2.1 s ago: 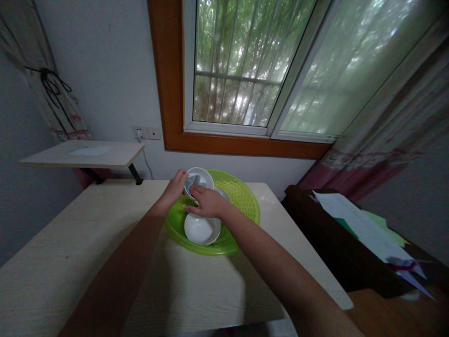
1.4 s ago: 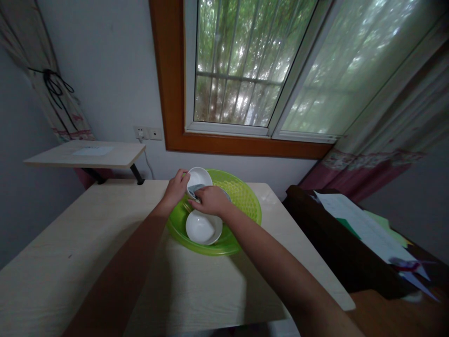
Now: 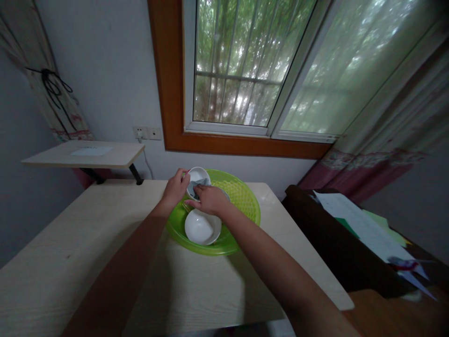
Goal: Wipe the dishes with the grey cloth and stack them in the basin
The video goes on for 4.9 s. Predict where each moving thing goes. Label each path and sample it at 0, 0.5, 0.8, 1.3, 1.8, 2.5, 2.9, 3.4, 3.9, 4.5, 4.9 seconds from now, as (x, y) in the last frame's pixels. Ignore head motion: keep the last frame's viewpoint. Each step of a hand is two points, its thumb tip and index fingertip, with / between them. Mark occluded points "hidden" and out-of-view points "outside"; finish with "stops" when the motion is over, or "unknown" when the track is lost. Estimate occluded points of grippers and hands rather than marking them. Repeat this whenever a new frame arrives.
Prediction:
grey cloth: (196, 187) (192, 186) (193, 188) (206, 181) (200, 180) (196, 189) (193, 185) (200, 183) (198, 185) (189, 187) (200, 182)
left hand: (189, 175)/(189, 173) (187, 174)/(189, 172) (188, 174)/(189, 171) (189, 175)/(189, 171) (189, 175)/(191, 174) (189, 175)/(189, 172) (186, 174)/(187, 171) (184, 173)/(180, 163) (184, 171)/(185, 172) (188, 172)/(188, 170) (190, 173)/(191, 171)
right hand: (187, 203)/(196, 192) (188, 201)/(194, 199) (190, 201)/(195, 199) (199, 197)/(198, 184) (191, 206)/(189, 186) (194, 203)/(195, 199) (189, 207)/(191, 196) (199, 195)/(196, 194) (199, 197)/(197, 198) (184, 212)/(187, 197) (188, 203)/(195, 181)

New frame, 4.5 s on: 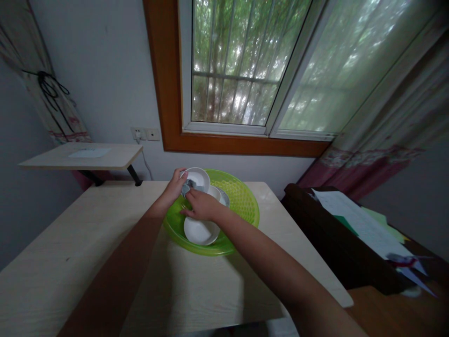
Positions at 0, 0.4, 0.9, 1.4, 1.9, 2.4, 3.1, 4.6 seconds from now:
grey cloth: (188, 187) (199, 182) (189, 190) (197, 181) (190, 192) (193, 183) (190, 191) (188, 188)
right hand: (183, 212)/(186, 197) (187, 204)/(194, 182) (189, 207)/(187, 197) (185, 209)/(190, 183) (186, 207)/(190, 200) (184, 213)/(187, 187) (190, 202)/(194, 199) (184, 208)/(188, 196)

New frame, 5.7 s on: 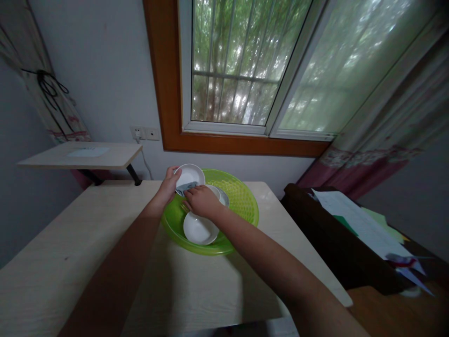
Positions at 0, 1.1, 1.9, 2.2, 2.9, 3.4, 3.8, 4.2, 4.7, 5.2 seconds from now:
grey cloth: (187, 188) (187, 190) (196, 180) (193, 187) (194, 186) (187, 189) (193, 187) (184, 189) (192, 186) (186, 188)
left hand: (181, 169)/(179, 168) (184, 171)/(184, 169) (191, 174)/(193, 170) (185, 171)/(186, 166) (184, 172)/(183, 171) (184, 172)/(183, 169) (185, 172)/(185, 171) (184, 171)/(185, 171) (184, 174)/(181, 168) (186, 172)/(186, 166)
right hand: (186, 202)/(188, 196) (193, 200)/(189, 196) (186, 206)/(191, 181) (194, 195)/(194, 193) (196, 194)/(196, 194) (191, 199)/(188, 196) (195, 196)/(195, 195) (188, 206)/(182, 194) (193, 197)/(194, 196) (187, 208)/(181, 191)

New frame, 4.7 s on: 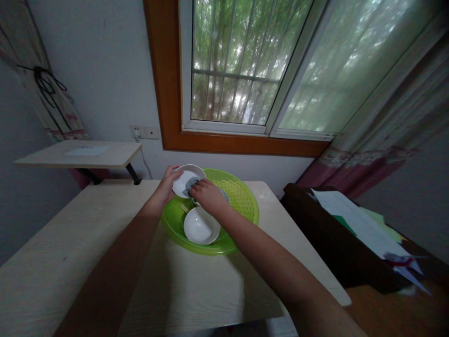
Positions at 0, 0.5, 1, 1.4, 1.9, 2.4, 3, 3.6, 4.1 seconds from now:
left hand: (184, 173)/(181, 167) (186, 171)/(186, 165) (184, 173)/(183, 164) (186, 171)/(187, 166) (189, 173)/(191, 170) (188, 172)/(190, 168) (190, 173)/(192, 172) (186, 171)/(189, 170) (190, 174)/(191, 174)
right hand: (193, 196)/(194, 195) (187, 207)/(181, 190) (193, 198)/(192, 198) (195, 198)/(192, 197) (185, 211)/(183, 188) (190, 202)/(195, 196) (185, 210)/(185, 184) (194, 199)/(194, 199) (186, 209)/(185, 184)

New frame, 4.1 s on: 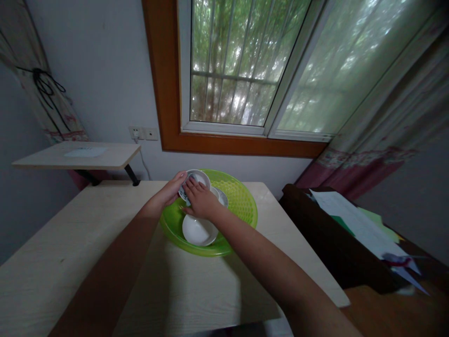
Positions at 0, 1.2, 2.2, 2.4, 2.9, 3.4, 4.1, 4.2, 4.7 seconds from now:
white bowl: (194, 185) (184, 176) (200, 177) (198, 179) (198, 183) stops
grey cloth: (190, 183) (213, 172) (210, 190) (209, 193) (210, 171) (213, 174) (217, 179) (217, 179) (208, 169)
left hand: (189, 175)/(190, 175) (174, 167)/(175, 164) (195, 186)/(191, 171) (188, 186)/(190, 173) (187, 183)/(191, 171) (187, 184)/(189, 172) (191, 184)/(189, 171) (188, 185)/(191, 171) (186, 185)/(194, 171)
right hand: (184, 210)/(184, 185) (210, 176)/(210, 173) unknown

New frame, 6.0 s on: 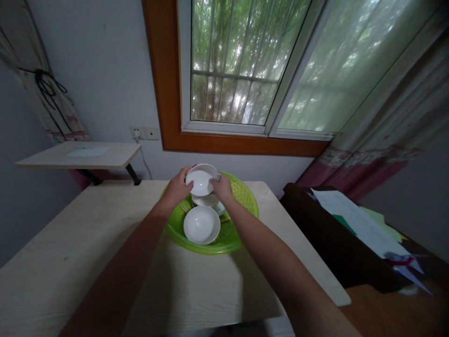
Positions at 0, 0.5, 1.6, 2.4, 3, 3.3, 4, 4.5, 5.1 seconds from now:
grey cloth: (217, 177) (213, 170) (205, 169) (202, 176) (206, 179) (212, 175) (209, 178) stops
left hand: (192, 183)/(192, 167) (188, 185)/(193, 171) (183, 183)/(188, 172) (184, 183)/(189, 174) (189, 186)/(198, 175) (194, 181)/(193, 167) (190, 187)/(198, 171) (189, 186)/(192, 171) (194, 180)/(192, 169)

